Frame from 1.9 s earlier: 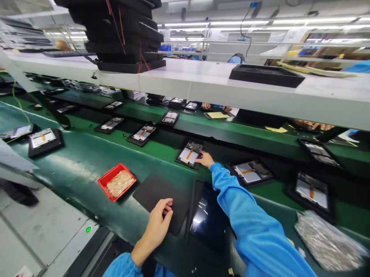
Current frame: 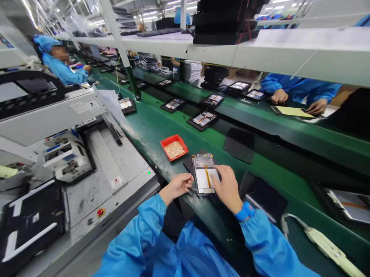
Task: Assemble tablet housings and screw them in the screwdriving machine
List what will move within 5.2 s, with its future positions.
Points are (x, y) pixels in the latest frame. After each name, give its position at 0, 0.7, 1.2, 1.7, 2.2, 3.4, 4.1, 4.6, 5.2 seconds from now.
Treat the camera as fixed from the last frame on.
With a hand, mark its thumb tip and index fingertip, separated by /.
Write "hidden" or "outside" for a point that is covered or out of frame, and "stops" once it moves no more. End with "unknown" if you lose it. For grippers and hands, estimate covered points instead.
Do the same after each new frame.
open-backed tablet with orange ribbon cable: (205, 173) (207, 171) (207, 171) (207, 171) (207, 171) (207, 171) (208, 172) (88, 194) (67, 185)
open-backed tablet with orange ribbon cable: hidden (105, 165) (105, 165) (105, 165) (105, 165) (105, 165) (105, 165) (105, 165) (96, 141)
left hand: (194, 175)/(192, 181) (195, 175)/(195, 177) (198, 186)/(203, 190) (193, 182)/(196, 184) (178, 149)/(177, 148) (205, 204)/(210, 195) (208, 189)/(204, 191) (86, 223)/(94, 223) (65, 204)/(72, 205)
right hand: (212, 176)/(211, 169) (202, 183)/(201, 184) (203, 185)/(202, 185) (202, 184)/(202, 184) (216, 186)/(215, 187) (220, 199)/(212, 193) (227, 191)/(222, 187) (115, 162)/(111, 157) (93, 148)/(95, 144)

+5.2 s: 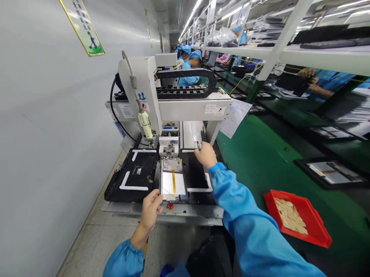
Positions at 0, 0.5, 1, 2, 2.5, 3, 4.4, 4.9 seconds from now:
open-backed tablet with orange ribbon cable: (173, 178) (194, 170) (196, 176) stops
open-backed tablet with orange ribbon cable: (199, 146) (280, 185) outside hidden hidden hidden hidden hidden
open-backed tablet with orange ribbon cable: (330, 172) (330, 172) (330, 172) (330, 172) hidden hidden outside outside
left hand: (164, 194)/(165, 196) (188, 179)/(185, 180) (227, 238)/(235, 231) outside outside outside outside outside
right hand: (195, 152)/(196, 149) (288, 173)/(286, 165) outside outside unknown

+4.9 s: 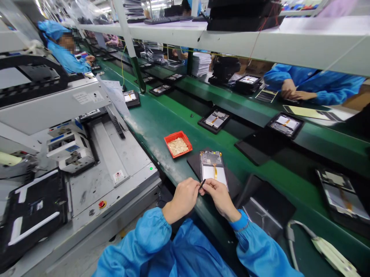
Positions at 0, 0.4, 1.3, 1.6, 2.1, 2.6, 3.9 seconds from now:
open-backed tablet with orange ribbon cable: (107, 160) (107, 160) (107, 160) (107, 160) (107, 160) (107, 160) (139, 130)
open-backed tablet with orange ribbon cable: (213, 170) (213, 170) (213, 170) (213, 170) (213, 170) (202, 175) (100, 156)
left hand: (198, 186)/(201, 189) (197, 187)/(198, 191) (193, 182)/(199, 183) (208, 202)/(216, 194) (200, 193)/(203, 189) (184, 193)/(181, 196) (101, 167)/(100, 175)
right hand: (201, 184)/(203, 188) (201, 185)/(202, 189) (220, 194)/(216, 195) (224, 199)/(217, 194) (233, 195)/(225, 188) (224, 167)/(219, 163) (141, 124)/(139, 117)

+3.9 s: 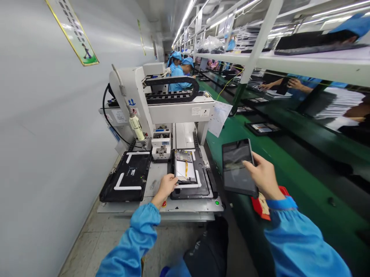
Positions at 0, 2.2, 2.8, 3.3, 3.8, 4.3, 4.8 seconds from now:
left hand: (181, 177)/(176, 182) outside outside outside outside outside outside

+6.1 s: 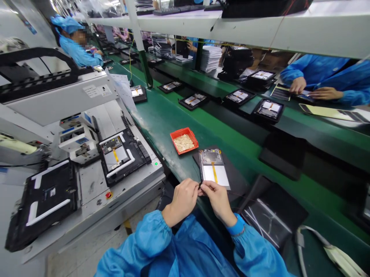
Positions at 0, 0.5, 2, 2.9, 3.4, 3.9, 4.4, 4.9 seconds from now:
open-backed tablet with orange ribbon cable: (213, 169) (213, 169) (213, 169) (213, 169) (213, 169) (213, 169) (215, 169) (101, 187)
left hand: (197, 187)/(200, 191) (198, 186)/(202, 191) (206, 197)/(215, 193) (211, 203)/(216, 194) (212, 203)/(217, 194) (206, 199)/(213, 192) (211, 189)/(207, 192) (101, 215)/(106, 218)
right hand: (200, 184)/(200, 186) (203, 185)/(202, 188) (224, 195)/(219, 194) (228, 199)/(219, 192) (233, 201)/(219, 193) (233, 199)/(223, 189) (237, 190)/(230, 181) (129, 153)/(126, 147)

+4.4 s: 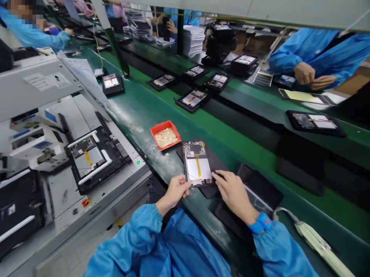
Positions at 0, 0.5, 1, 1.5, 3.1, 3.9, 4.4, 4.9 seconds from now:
open-backed tablet with orange ribbon cable: (87, 156) (87, 156) (69, 136) (109, 117) (247, 170) (332, 191) outside outside
open-backed tablet with orange ribbon cable: (197, 162) (66, 200) (24, 200) (76, 152) (67, 111) hidden hidden hidden
left hand: (194, 184)/(191, 187) (67, 231)/(77, 232) (36, 222)/(48, 223) (77, 164)/(78, 170) (166, 156)/(168, 157) (164, 158)/(167, 159) (168, 154)/(167, 156) (172, 134)/(171, 131)
right hand: (219, 182)/(213, 174) (100, 155)/(96, 148) (67, 143)/(66, 137) (104, 110)/(103, 96) (252, 174)/(250, 153) (342, 161)/(345, 161) (288, 182)/(287, 175) unknown

